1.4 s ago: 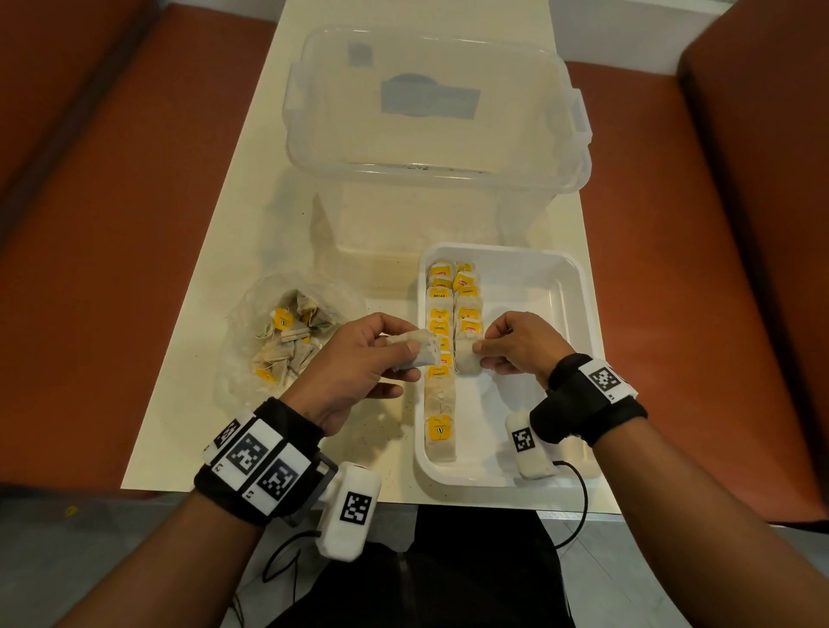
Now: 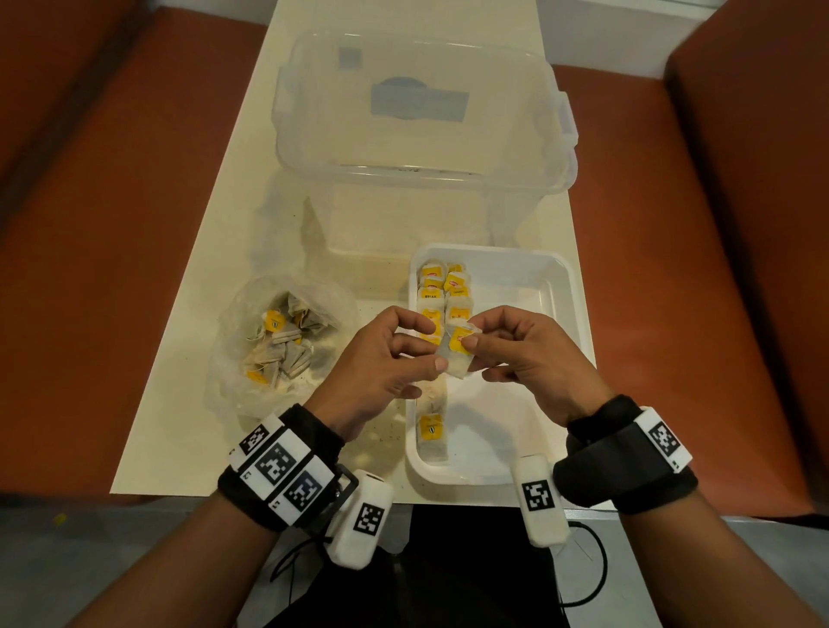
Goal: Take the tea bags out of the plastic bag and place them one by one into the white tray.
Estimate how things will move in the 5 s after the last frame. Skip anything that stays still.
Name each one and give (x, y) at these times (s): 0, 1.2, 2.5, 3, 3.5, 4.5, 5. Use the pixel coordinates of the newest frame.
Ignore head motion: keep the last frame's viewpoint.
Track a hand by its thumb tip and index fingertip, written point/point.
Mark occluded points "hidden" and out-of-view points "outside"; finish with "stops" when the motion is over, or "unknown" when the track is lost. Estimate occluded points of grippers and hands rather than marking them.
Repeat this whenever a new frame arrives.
tea bag with yellow tag: (457, 347) (463, 369) hidden hidden hidden (450, 369) (450, 369)
bunch of tea bags: hidden hidden hidden hidden (302, 313) (254, 328) (263, 344)
left hand: (446, 358)/(432, 331) (400, 343)/(395, 340) (306, 337)/(307, 310) (322, 317)/(310, 298) (299, 314)/(293, 304) (258, 300)/(249, 313) (272, 319)/(266, 308)
right hand: (466, 339)/(466, 333) (467, 362)/(472, 355) (348, 364)/(330, 338) (349, 359)/(358, 325) (346, 359)/(363, 323) (331, 364)/(347, 327) (304, 330)/(316, 336)

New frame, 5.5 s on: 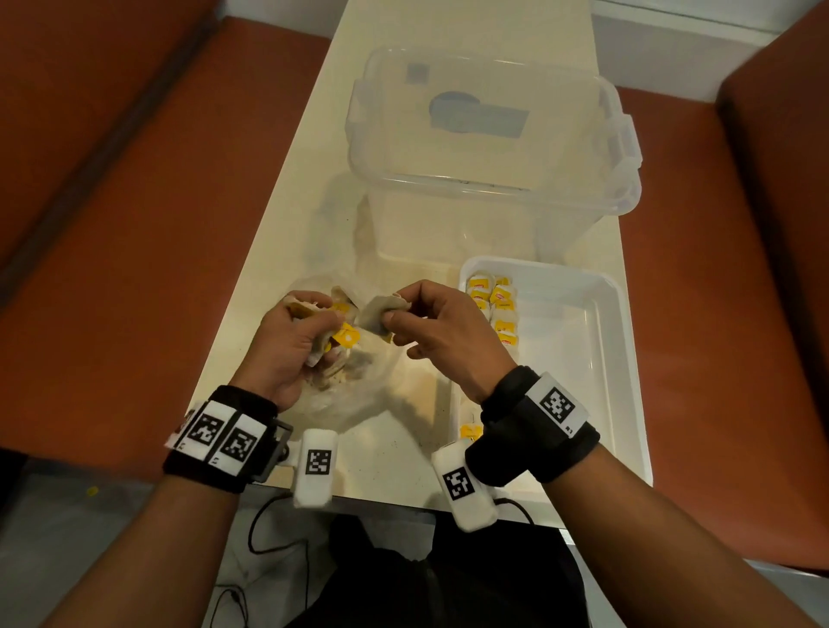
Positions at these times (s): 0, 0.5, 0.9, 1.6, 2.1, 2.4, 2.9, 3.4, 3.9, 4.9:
bunch of tea bags: (326, 331) (348, 336) (400, 350) (446, 355) (409, 333) (425, 337) (442, 331) (416, 335) (403, 336) (399, 341)
tea bag with yellow tag: (381, 312) (413, 316) (455, 323) (512, 321) (501, 339) (488, 352) (502, 358) (516, 411) (506, 397) (506, 398)
left hand: (344, 314)/(332, 305) (379, 336)/(392, 298) (434, 350)/(441, 329) (485, 367)/(487, 356) (445, 323)/(441, 319) (467, 332)/(456, 327) (488, 338)/(473, 338) (456, 336)/(453, 333) (442, 331)/(432, 329) (431, 317)/(428, 318)
right hand: (390, 316)/(392, 318) (433, 311)/(427, 317) (468, 306)/(470, 321) (498, 307)/(492, 311) (500, 330)/(495, 338) (486, 339)/(479, 344) (495, 344)/(485, 341) (514, 396)/(513, 393) (509, 386)/(512, 382) (514, 396)/(524, 374)

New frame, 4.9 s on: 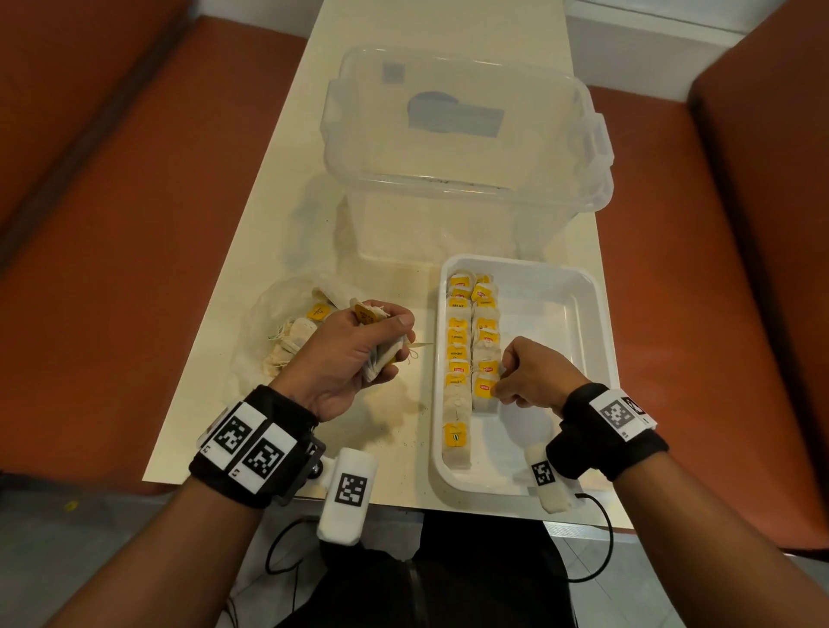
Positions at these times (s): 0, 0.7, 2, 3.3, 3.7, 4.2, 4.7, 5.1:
bunch of tea bags: (380, 341) (399, 340) (409, 329) (408, 319) (408, 335) (393, 338) (395, 337) (399, 334)
tea bag with yellow tag: hidden hidden (446, 336) (455, 341) (461, 342) (495, 420) (490, 405) (487, 403)
left hand: (410, 316)/(408, 317) (408, 338)/(427, 306) (427, 345)/(449, 300) (440, 306)/(444, 302) (427, 316)/(428, 311) (410, 319)/(411, 314) (412, 319)/(413, 312) (417, 317)/(418, 312)
right hand: (497, 393)/(506, 370) (499, 352)/(512, 349) (487, 329)/(481, 314) (470, 343)/(479, 341) (474, 345)/(475, 335) (493, 416)/(499, 409) (486, 412)/(494, 399) (490, 413)/(495, 395)

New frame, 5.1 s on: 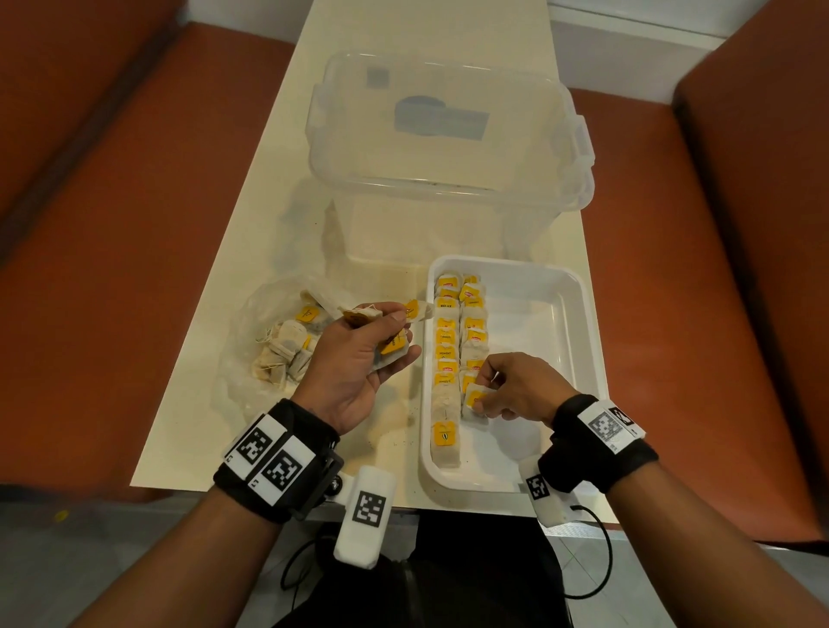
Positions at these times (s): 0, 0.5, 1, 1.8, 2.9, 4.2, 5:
bunch of tea bags: (385, 334) (388, 332) (398, 338) (428, 356) (392, 392) (387, 381) (403, 366)
tea bag with yellow tag: hidden hidden hidden (457, 387) (478, 426) (474, 420) (478, 427)
tea bag with yellow tag: hidden hidden hidden hidden (406, 411) (405, 399) (433, 402)
left hand: (402, 317)/(403, 311) (405, 316)/(406, 310) (419, 324)/(420, 317) (449, 378)/(444, 370) (411, 389)/(402, 377) (400, 395)/(397, 373) (436, 408)/(432, 372)
right hand: (478, 412)/(483, 394) (482, 413)/(497, 380) (482, 405)/(505, 374) (461, 381)/(453, 369) (482, 426)/(485, 419) (480, 417)/(493, 407) (445, 395)/(449, 391)

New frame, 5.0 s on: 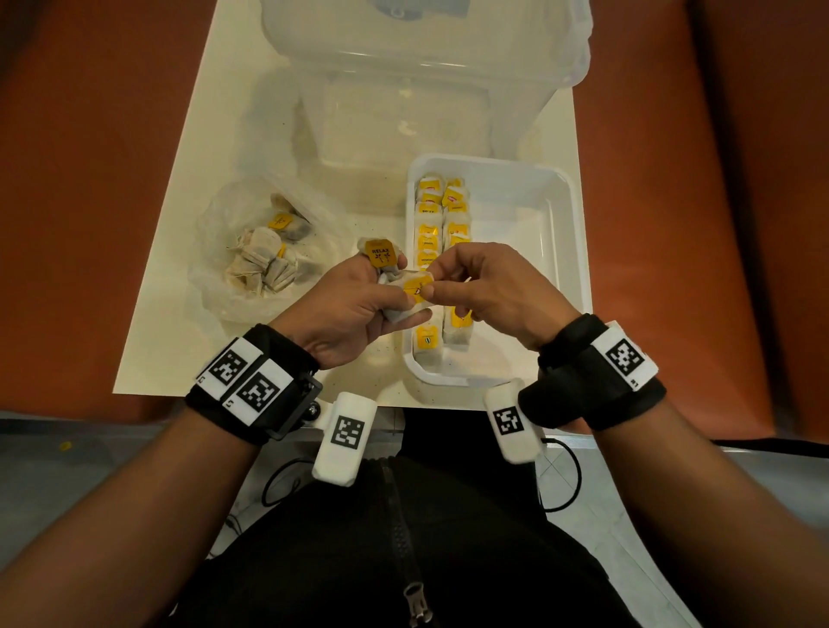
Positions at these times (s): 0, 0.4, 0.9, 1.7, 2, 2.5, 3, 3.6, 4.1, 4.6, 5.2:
bunch of tea bags: (381, 260) (374, 261) (384, 267) (383, 286) (382, 284) (377, 284) (376, 290) hidden hidden hidden hidden
tea bag with yellow tag: (412, 293) (427, 280) (443, 263) (458, 345) stops
tea bag with yellow tag: hidden hidden hidden hidden hidden hidden hidden (421, 273) (436, 269) (456, 258) (444, 252)
tea bag with yellow tag: hidden hidden hidden hidden hidden hidden hidden (403, 324) (388, 310) (388, 305) (409, 288)
left hand: (416, 303)/(411, 267) (417, 278)/(400, 267) (435, 283)/(409, 274) (413, 247)/(415, 275) (414, 249)/(413, 272) (408, 251)/(405, 271) (397, 265)/(399, 276) (429, 288)/(438, 291) (427, 277)/(427, 277) (415, 288)/(417, 264) (444, 250)/(432, 259)
right hand: (424, 289)/(429, 286) (442, 274)/(441, 267) (453, 262)/(453, 258) (462, 343)/(463, 338) (470, 346)/(472, 332) (462, 346)/(480, 324) (453, 343)/(480, 323) (432, 268)/(434, 266) (442, 261)/(443, 259) (464, 248)/(467, 250) (455, 256)/(453, 254)

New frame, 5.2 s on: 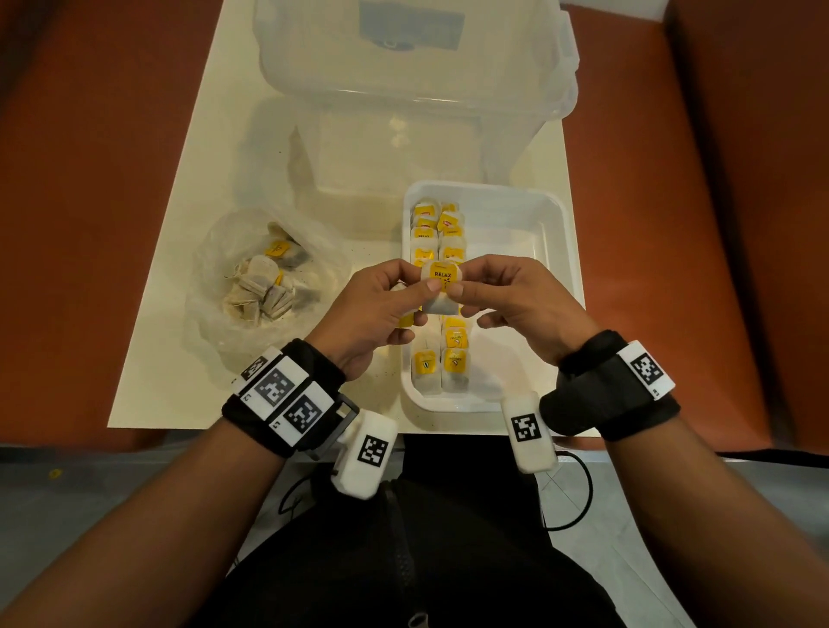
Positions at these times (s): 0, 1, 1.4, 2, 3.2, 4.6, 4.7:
tea bag with yellow tag: (442, 284) (481, 220) stops
tea bag with yellow tag: (407, 317) (401, 310) (409, 322) (402, 299) (431, 277) (497, 234) (497, 233)
left hand: (441, 279)/(429, 288) (408, 313)/(419, 291) (413, 320)/(423, 299) (411, 299)/(415, 287) (430, 272)/(433, 278) (423, 285)/(423, 290) (413, 290)/(414, 296)
right hand: (452, 284)/(449, 282) (488, 219)/(485, 223) (482, 214)/(481, 218) (489, 218)/(489, 220) (443, 275)/(443, 273) (503, 233)/(505, 239) (501, 231)/(503, 237)

